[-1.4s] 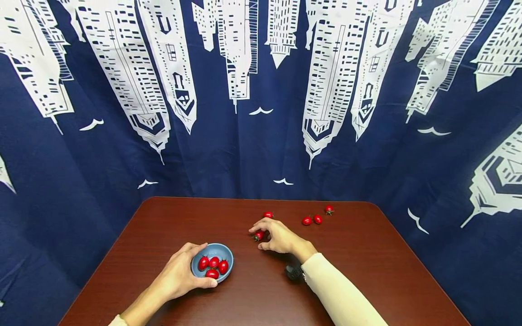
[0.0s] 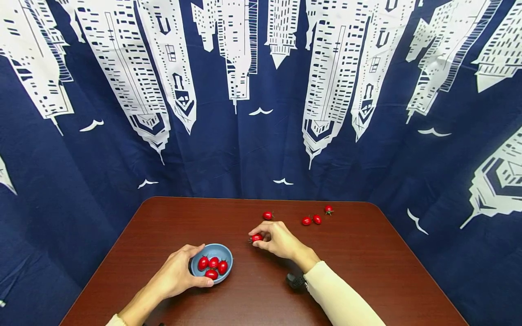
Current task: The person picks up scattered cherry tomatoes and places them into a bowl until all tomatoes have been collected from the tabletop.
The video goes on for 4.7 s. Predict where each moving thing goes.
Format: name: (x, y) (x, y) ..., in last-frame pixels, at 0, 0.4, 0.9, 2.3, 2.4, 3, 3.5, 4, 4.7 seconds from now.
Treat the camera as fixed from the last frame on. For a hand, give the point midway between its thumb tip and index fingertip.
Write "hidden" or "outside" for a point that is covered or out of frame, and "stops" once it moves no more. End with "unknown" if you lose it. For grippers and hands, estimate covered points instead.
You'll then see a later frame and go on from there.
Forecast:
red cherry tomato: (256, 238) (251, 239) (236, 238) (213, 246) (213, 247) (214, 255) stops
right hand: (258, 240) (251, 240) (237, 239) (211, 245) (210, 245) (219, 241) (239, 229) (260, 219) (267, 216)

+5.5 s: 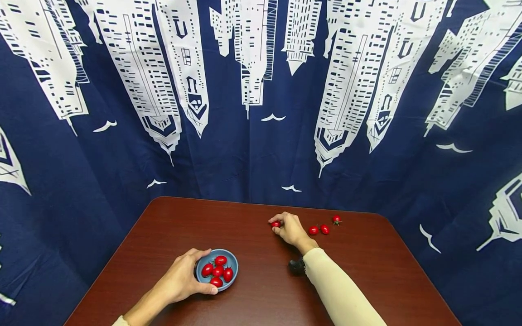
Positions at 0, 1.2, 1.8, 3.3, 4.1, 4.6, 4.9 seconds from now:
red cherry tomato: (276, 224) (279, 224) (276, 226) (257, 244) (241, 251) (231, 252) (229, 256)
right hand: (277, 226) (279, 224) (277, 226) (257, 244) (242, 253) (231, 255) (228, 255)

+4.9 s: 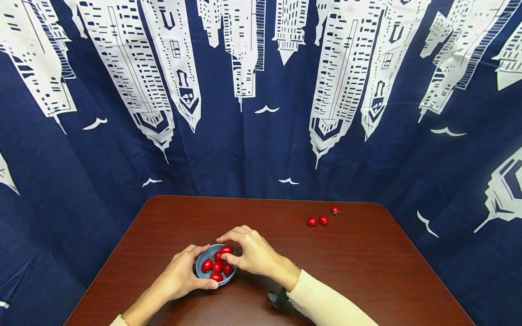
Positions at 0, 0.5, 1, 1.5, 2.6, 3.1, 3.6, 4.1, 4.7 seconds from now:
right hand: (226, 249) (227, 248) (231, 248) (245, 242) (297, 229) (315, 220) (320, 221) (323, 222) (328, 220)

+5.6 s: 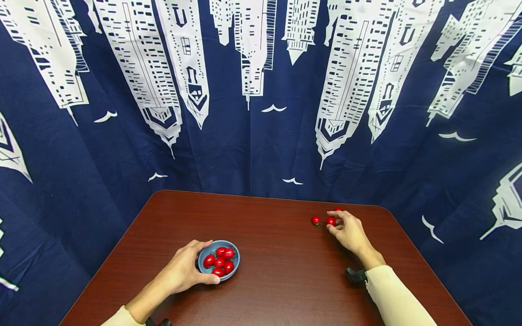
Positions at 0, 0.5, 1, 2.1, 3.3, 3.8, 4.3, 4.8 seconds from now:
red cherry tomato: (330, 221) (319, 224) (294, 232) (236, 247) (209, 262) stops
right hand: (334, 220) (321, 224) (295, 232) (238, 250) (211, 261) (215, 257) (228, 250) (254, 239)

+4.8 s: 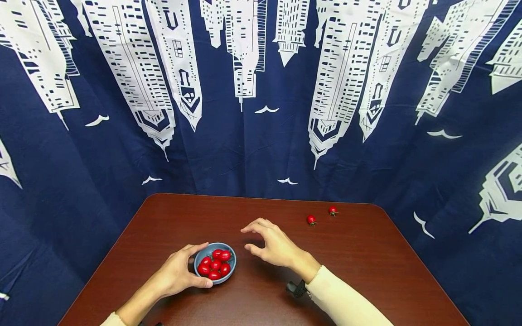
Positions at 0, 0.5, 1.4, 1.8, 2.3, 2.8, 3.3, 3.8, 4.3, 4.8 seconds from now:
red cherry tomato: (311, 219) (311, 219) (311, 219) (311, 219) (306, 221) (302, 223) (296, 224) (286, 225) (269, 228) (247, 234)
right hand: (249, 240) (275, 230) (308, 218) (311, 220) (311, 223) (306, 225) (301, 224) (288, 226) (272, 229) (249, 234)

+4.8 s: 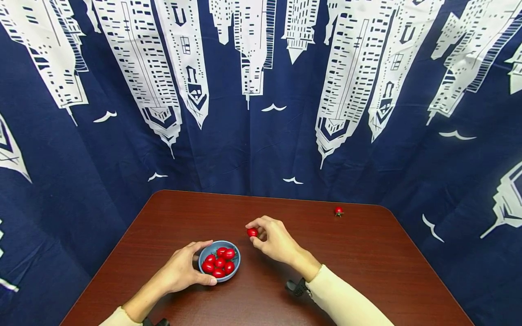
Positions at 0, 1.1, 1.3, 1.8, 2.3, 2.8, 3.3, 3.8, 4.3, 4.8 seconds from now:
red cherry tomato: (252, 233) (220, 240) (219, 241) (210, 252) stops
right hand: (255, 233) (224, 241) (223, 242) (221, 243) (226, 242) (237, 237) (252, 233) (274, 227) (301, 222) (327, 215)

